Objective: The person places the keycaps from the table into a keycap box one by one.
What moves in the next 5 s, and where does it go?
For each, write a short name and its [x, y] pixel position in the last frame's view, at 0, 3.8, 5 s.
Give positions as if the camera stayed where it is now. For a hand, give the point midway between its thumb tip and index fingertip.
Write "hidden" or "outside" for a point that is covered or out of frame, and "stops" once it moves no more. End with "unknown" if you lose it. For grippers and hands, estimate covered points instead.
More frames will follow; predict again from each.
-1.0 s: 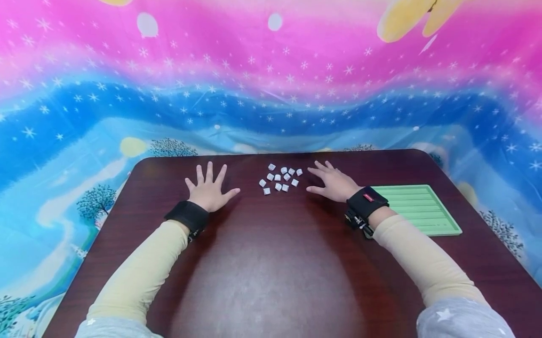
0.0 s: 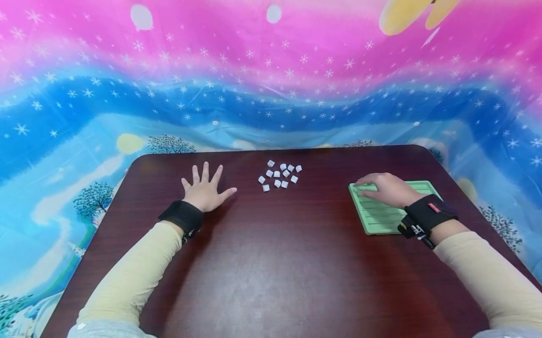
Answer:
green grooved keycap tray: [401, 207] [377, 208] [360, 210]
right hand: [362, 190] [421, 202] [401, 203]

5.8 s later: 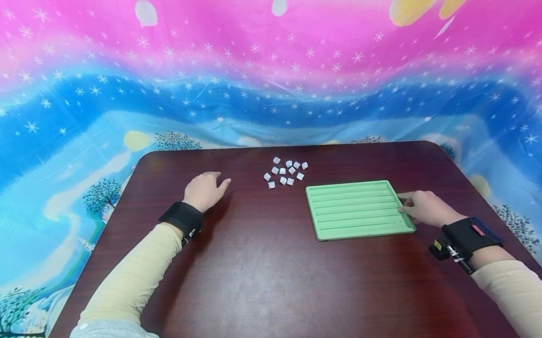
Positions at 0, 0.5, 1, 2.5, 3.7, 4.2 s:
green grooved keycap tray: [359, 210] [353, 211] [345, 212] [319, 214] [296, 215] [289, 216]
left hand: [226, 177] [243, 187] [264, 203] [276, 208] [253, 211] [245, 213]
right hand: [401, 203] [395, 204] [389, 205] [362, 208] [339, 206] [331, 206]

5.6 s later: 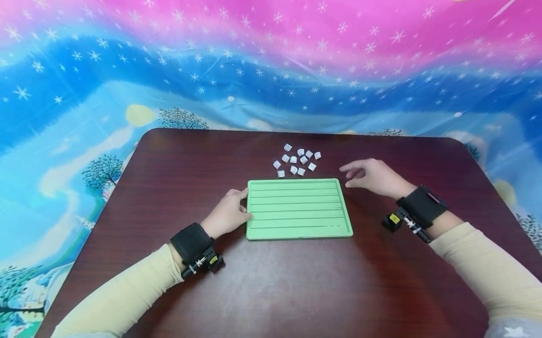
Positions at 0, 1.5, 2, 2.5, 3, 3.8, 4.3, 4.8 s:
small white keycap: [312, 166] [312, 166] [313, 167] [311, 169] [306, 174] [288, 181] [277, 184] [265, 185]
right hand: [347, 178] [314, 167] [314, 168] [313, 170] [309, 175] [290, 184] [278, 188] [267, 188]

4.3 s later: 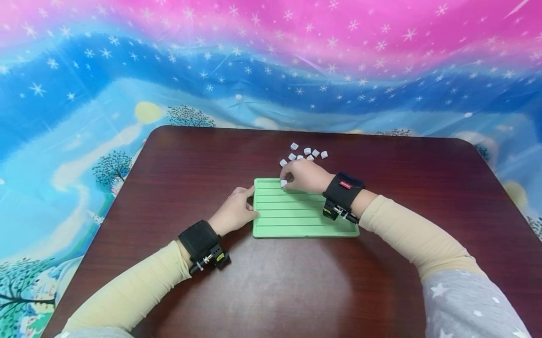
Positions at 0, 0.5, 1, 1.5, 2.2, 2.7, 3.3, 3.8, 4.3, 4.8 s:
small white keycap: [284, 183] [272, 183] [263, 182] stops
right hand: [285, 187] [273, 186] [265, 184] [263, 184] [263, 185] [264, 186] [265, 186] [265, 185] [277, 177] [308, 163]

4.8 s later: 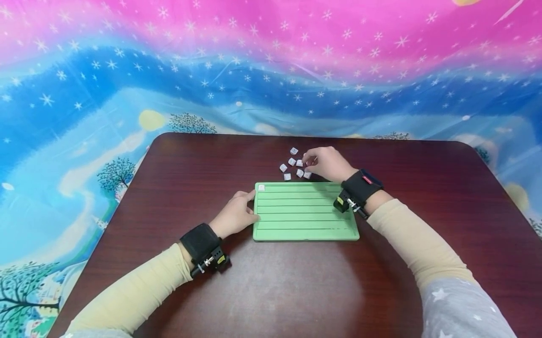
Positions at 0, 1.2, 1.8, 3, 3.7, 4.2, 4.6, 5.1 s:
small white keycap: hidden [323, 158] [324, 158] [330, 163] [326, 167] [320, 173] [318, 176] [312, 180]
right hand: [307, 167] [325, 158] [324, 159] [331, 166] [328, 170] [324, 175] [321, 180] [316, 183]

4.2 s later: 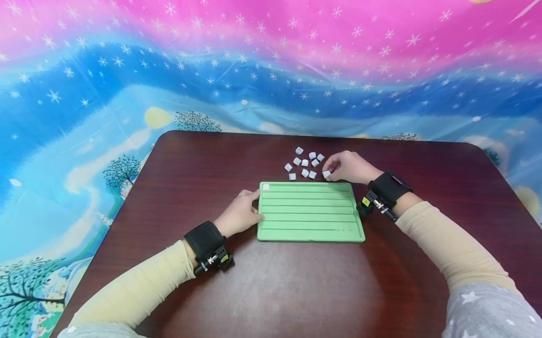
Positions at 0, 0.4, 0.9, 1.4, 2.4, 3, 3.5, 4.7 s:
small white keycap: [326, 174] [324, 177] [318, 180] [308, 177] [292, 183] [281, 184] [276, 185] [272, 186]
right hand: [329, 176] [327, 180] [322, 183] [311, 182] [294, 185] [283, 187] [278, 189] [275, 188]

